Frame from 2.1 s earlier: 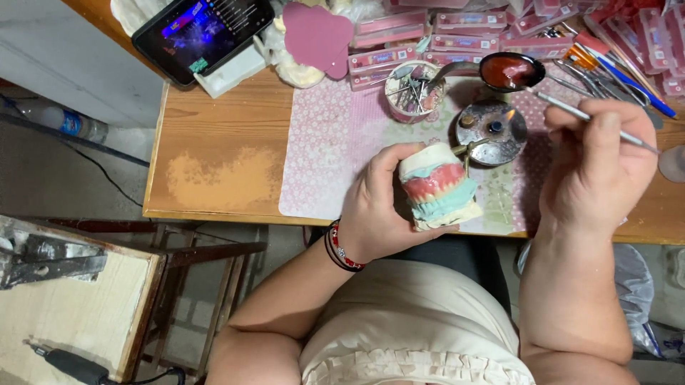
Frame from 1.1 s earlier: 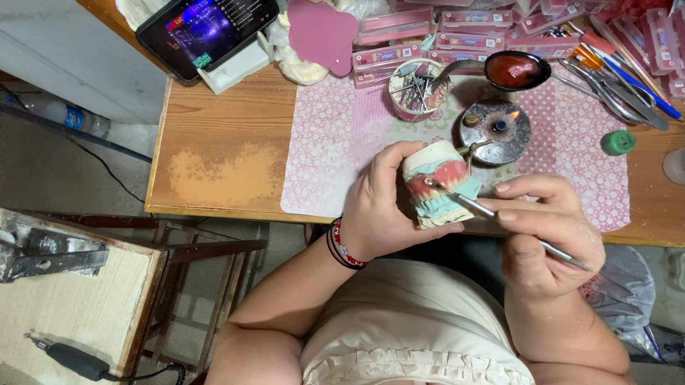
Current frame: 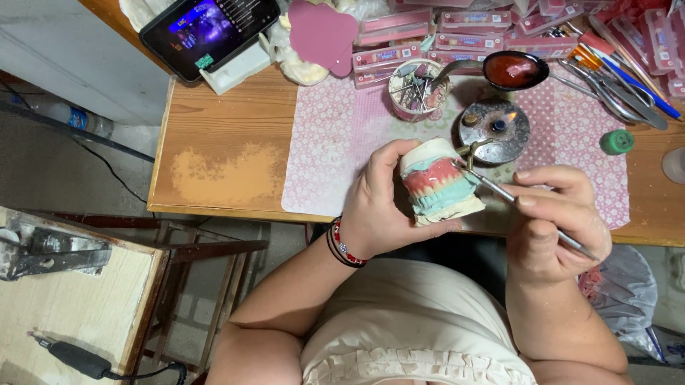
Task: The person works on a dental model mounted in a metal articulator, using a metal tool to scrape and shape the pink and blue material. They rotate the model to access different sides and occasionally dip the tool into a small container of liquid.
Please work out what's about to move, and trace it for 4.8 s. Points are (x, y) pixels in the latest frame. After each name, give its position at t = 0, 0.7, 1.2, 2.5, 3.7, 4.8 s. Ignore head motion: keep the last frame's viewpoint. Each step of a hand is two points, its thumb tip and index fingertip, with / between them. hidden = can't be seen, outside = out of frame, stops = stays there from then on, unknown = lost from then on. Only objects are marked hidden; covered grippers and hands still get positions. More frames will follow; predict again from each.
thin metal wax carving tool: (524, 210) (513, 217) (513, 218) (573, 144) (531, 196) (537, 199)
left hand: (454, 228)/(409, 143) (457, 228)/(411, 144) (457, 227)/(413, 145) (458, 213)/(418, 145) (458, 218)/(422, 146) (460, 222)/(424, 146)
right hand: (538, 226)/(522, 206) (524, 236)/(508, 214) (526, 238)/(509, 217) (591, 135)/(572, 141) (550, 201)/(524, 197) (559, 202)/(530, 195)

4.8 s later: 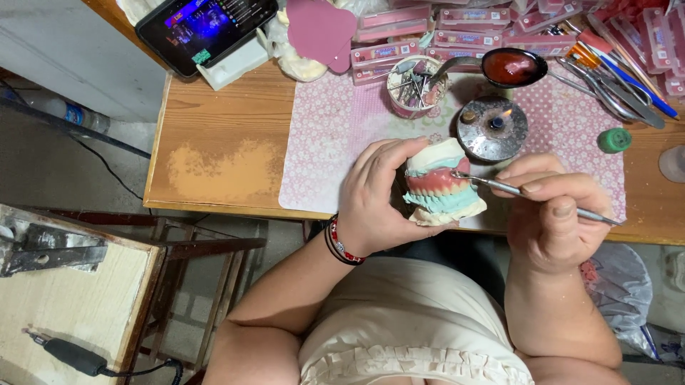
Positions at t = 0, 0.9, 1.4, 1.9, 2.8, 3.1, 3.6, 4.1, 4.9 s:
dental model in metal articulator: (442, 183) (439, 184) (447, 174) (453, 158) (449, 158) (448, 159) (447, 159) (449, 162) (431, 166)
thin metal wax carving tool: (535, 197) (527, 222) (593, 111) (593, 131) (541, 188) (535, 197) (525, 214) (545, 198) (583, 131)
left hand: (458, 220)/(423, 144) (459, 223)/(424, 144) (472, 209)/(430, 130) (473, 202)/(440, 113) (475, 198)/(434, 115) (472, 199)/(434, 115) (470, 203)/(438, 115) (474, 204)/(436, 119) (425, 201)/(426, 114)
right hand: (557, 200)/(528, 193) (523, 229)/(503, 214) (600, 97)/(585, 99) (614, 123)/(584, 118) (549, 197)/(533, 184) (536, 209)/(520, 188) (515, 218)/(497, 202) (552, 212)/(534, 193) (599, 118)/(571, 125)

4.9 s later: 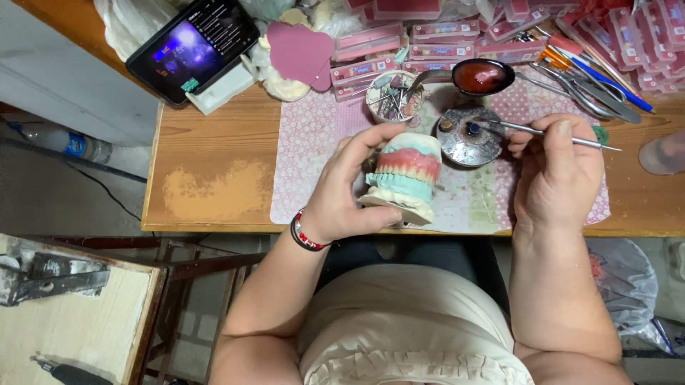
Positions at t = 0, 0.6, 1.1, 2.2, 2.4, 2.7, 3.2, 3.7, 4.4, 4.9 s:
dental model in metal articulator: (405, 178) (422, 190) (409, 179) (409, 184) (405, 185) (402, 184) (401, 184) (399, 184) stops
thin metal wax carving tool: (551, 134) (551, 134) (563, 100) (556, 129) (545, 148) (517, 179) (518, 195) (502, 182) (497, 186) (488, 177)
left hand: (400, 211)/(397, 129) (397, 200)/(457, 161) (381, 183)/(446, 151) (379, 186)/(446, 158) (377, 188)/(444, 159) (374, 188)/(443, 161) (371, 187)/(440, 160) (369, 187)/(440, 159) (366, 186)/(436, 159) (363, 184)/(435, 157)
right hand: (564, 121)/(541, 128) (567, 121)/(542, 128) (580, 89)/(563, 96) (567, 117)/(551, 123) (571, 135)/(543, 141) (532, 180)/(513, 176) (528, 199)/(507, 194) (524, 177)/(501, 179) (522, 182)/(498, 184) (515, 167)/(492, 174)

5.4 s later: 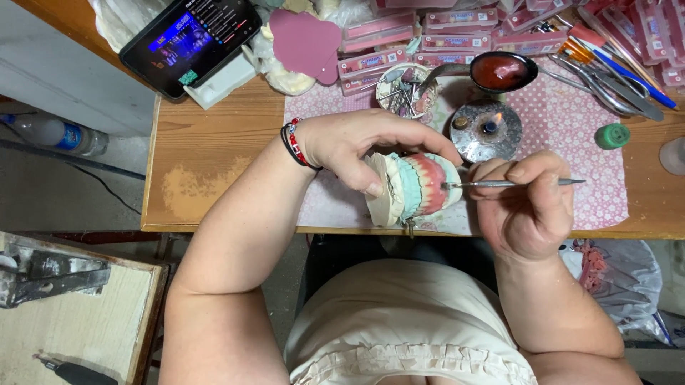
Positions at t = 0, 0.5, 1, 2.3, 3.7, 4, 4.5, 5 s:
thin metal wax carving tool: (514, 183) (501, 181) (517, 189) (587, 113) (509, 176) (508, 179) (515, 185) (517, 199)
right hand: (545, 178)/(516, 181) (533, 180)/(501, 176) (549, 189)/(516, 188) (610, 105)/(587, 104) (535, 169)/(510, 170) (533, 175)/(509, 176) (539, 178)/(515, 181) (536, 200)/(514, 197)

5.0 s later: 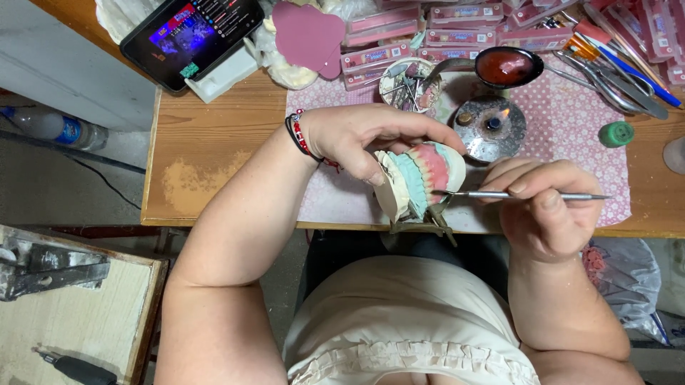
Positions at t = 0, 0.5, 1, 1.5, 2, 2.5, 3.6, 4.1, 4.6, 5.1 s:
dental model in metal articulator: (420, 183) (421, 181) (427, 189) (379, 188) (391, 188) (378, 200) (378, 264) (347, 149) (342, 148) (352, 171)
thin metal wax carving tool: (521, 195) (614, 136) (618, 119) (469, 191) (448, 196) (435, 195) (476, 219) (585, 164) (583, 143) (584, 142)
left hand: (377, 180)/(459, 148) (379, 176)/(459, 144) (399, 195)/(461, 146) (391, 218)/(370, 142) (405, 222)/(387, 151) (359, 170)/(378, 145) (375, 267)/(387, 277) (367, 170)/(369, 139) (378, 171)/(343, 122) (389, 177)/(329, 128)
right hand: (542, 195)/(518, 193) (618, 128)/(601, 120) (626, 112)/(615, 109) (442, 244)/(462, 200) (400, 233)/(446, 202) (393, 237)/(431, 204) (486, 305)/(491, 240) (576, 162)/(558, 123) (588, 134)/(563, 133) (601, 132)/(566, 131)

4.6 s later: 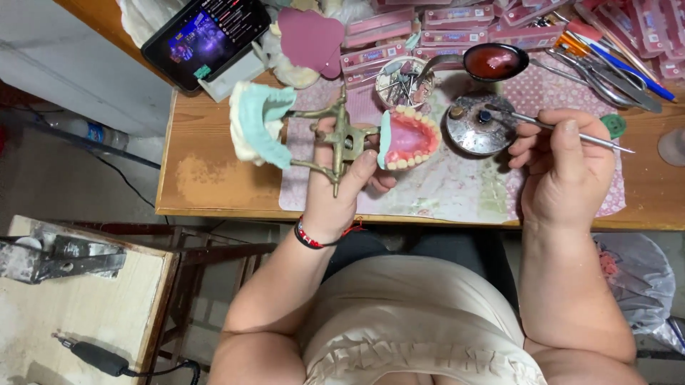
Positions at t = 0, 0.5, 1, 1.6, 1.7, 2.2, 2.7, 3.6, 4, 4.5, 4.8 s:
dental model in metal articulator: (337, 137) (346, 158) (356, 151) (369, 156) (367, 156) (368, 159) (367, 157) stops
thin metal wax carving tool: (564, 129) (565, 128) (586, 91) (582, 81) (582, 92) (521, 144) (581, 82) (532, 139) (547, 150) (565, 113) (567, 114)
left hand: (370, 157)/(338, 114) (381, 163)/(324, 118) (390, 154)/(337, 106) (401, 153)/(346, 118) (399, 151)/(342, 116) (399, 156)/(350, 117) (399, 157)/(345, 114) stops
right hand: (567, 119)/(547, 121) (579, 117)/(550, 120) (605, 78)/(582, 83) (609, 65)/(578, 73) (611, 76)/(578, 83) (531, 136)/(511, 138) (597, 64)/(568, 71) (541, 129)/(519, 131) (545, 144)/(528, 136) (585, 95)/(553, 106) (591, 98)/(559, 108)

